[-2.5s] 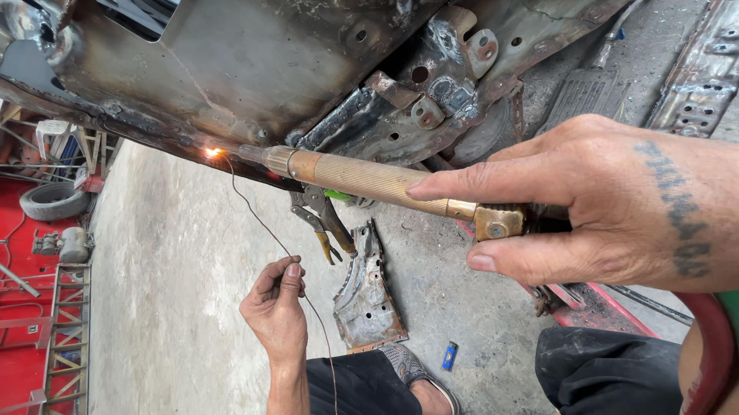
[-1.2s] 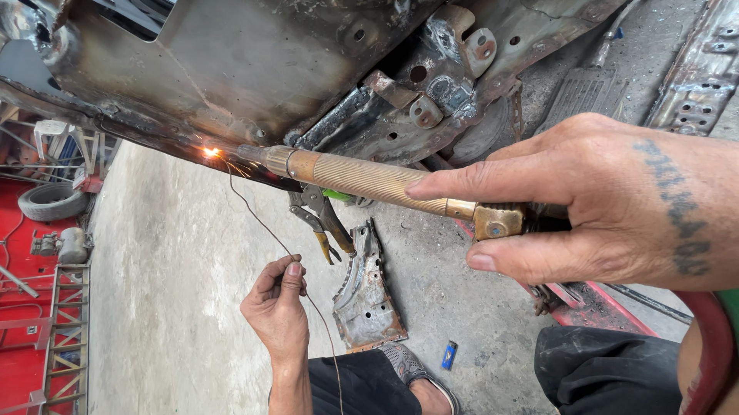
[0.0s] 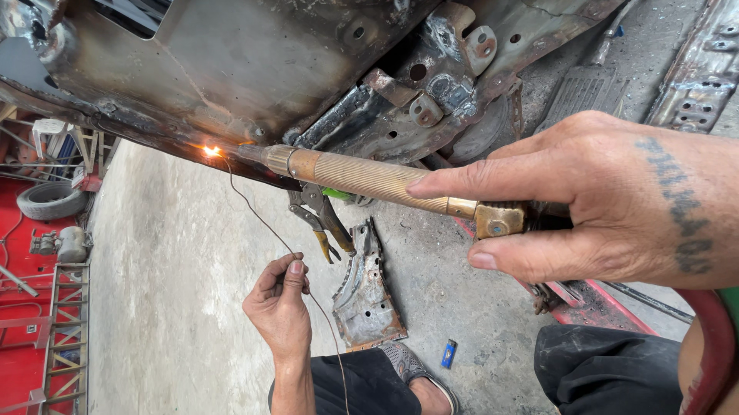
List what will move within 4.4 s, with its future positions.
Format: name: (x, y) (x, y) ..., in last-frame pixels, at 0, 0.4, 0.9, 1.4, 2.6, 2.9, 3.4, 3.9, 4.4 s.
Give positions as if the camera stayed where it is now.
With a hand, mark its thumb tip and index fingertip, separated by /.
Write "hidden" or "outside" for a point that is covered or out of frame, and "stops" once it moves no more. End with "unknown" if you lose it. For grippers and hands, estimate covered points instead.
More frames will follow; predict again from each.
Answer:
brass gas welding torch: (369, 180) (370, 180) (374, 175) (378, 153) (209, 270) (144, 299) hidden hidden hidden
thin bent filler wire: (296, 257) (296, 257) (299, 255) (336, 269) (227, 327) (206, 339) outside outside outside
left hand: (298, 262)/(299, 256) (297, 261)/(298, 255) (301, 259)/(302, 255) (335, 273)/(336, 268) (285, 294)/(287, 292) (198, 321)/(207, 312) outside outside outside
right hand: (492, 261)/(423, 188) (493, 263)/(422, 189) (499, 256)/(428, 182) (556, 248)/(461, 161) (237, 310)/(228, 276) (109, 404)/(152, 319) unknown

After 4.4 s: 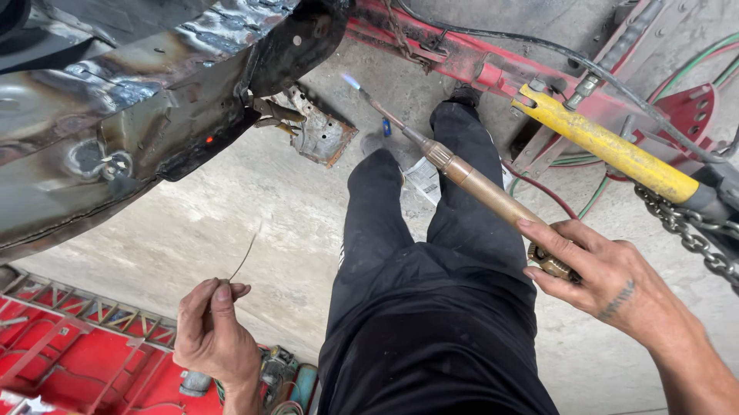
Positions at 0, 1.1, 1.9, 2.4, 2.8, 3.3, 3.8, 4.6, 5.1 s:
brass gas welding torch: (479, 187) (384, 176) (347, 142) (342, 141) stops
thin bent filler wire: (224, 285) (165, 251) (204, 176) (215, 181) (220, 184) stops
left hand: (223, 288)/(219, 280) (161, 260)/(156, 263) (208, 168)/(198, 168) (219, 172)/(210, 171) (223, 175)/(215, 173) stops
right hand: (528, 277)/(519, 217) (456, 213)/(431, 184) (404, 155)/(381, 145) (399, 155)/(376, 145) stops

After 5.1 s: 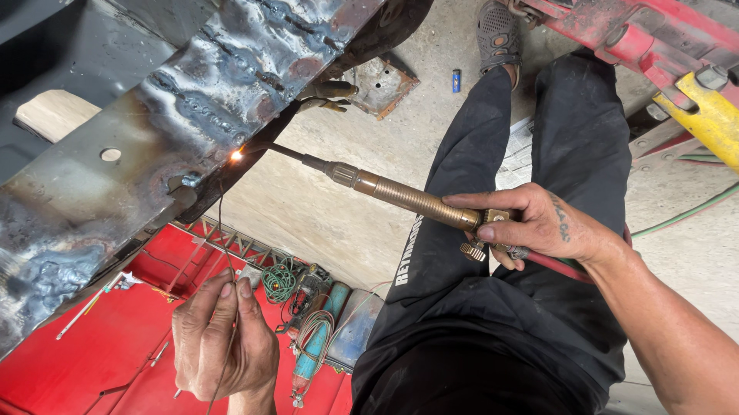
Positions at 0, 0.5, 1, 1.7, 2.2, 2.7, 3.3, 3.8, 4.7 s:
thin bent filler wire: (236, 289) (236, 288) (238, 287) (239, 285) (240, 283) (242, 284) (240, 288) (242, 289) (255, 284)
left hand: (240, 273)/(228, 281) (240, 274)/(229, 279) (240, 274)/(229, 280) (243, 271)/(231, 276) (242, 271)/(232, 274) (244, 271)/(233, 276) (239, 276)/(231, 280) (242, 275)/(232, 281) (255, 270)/(247, 276)

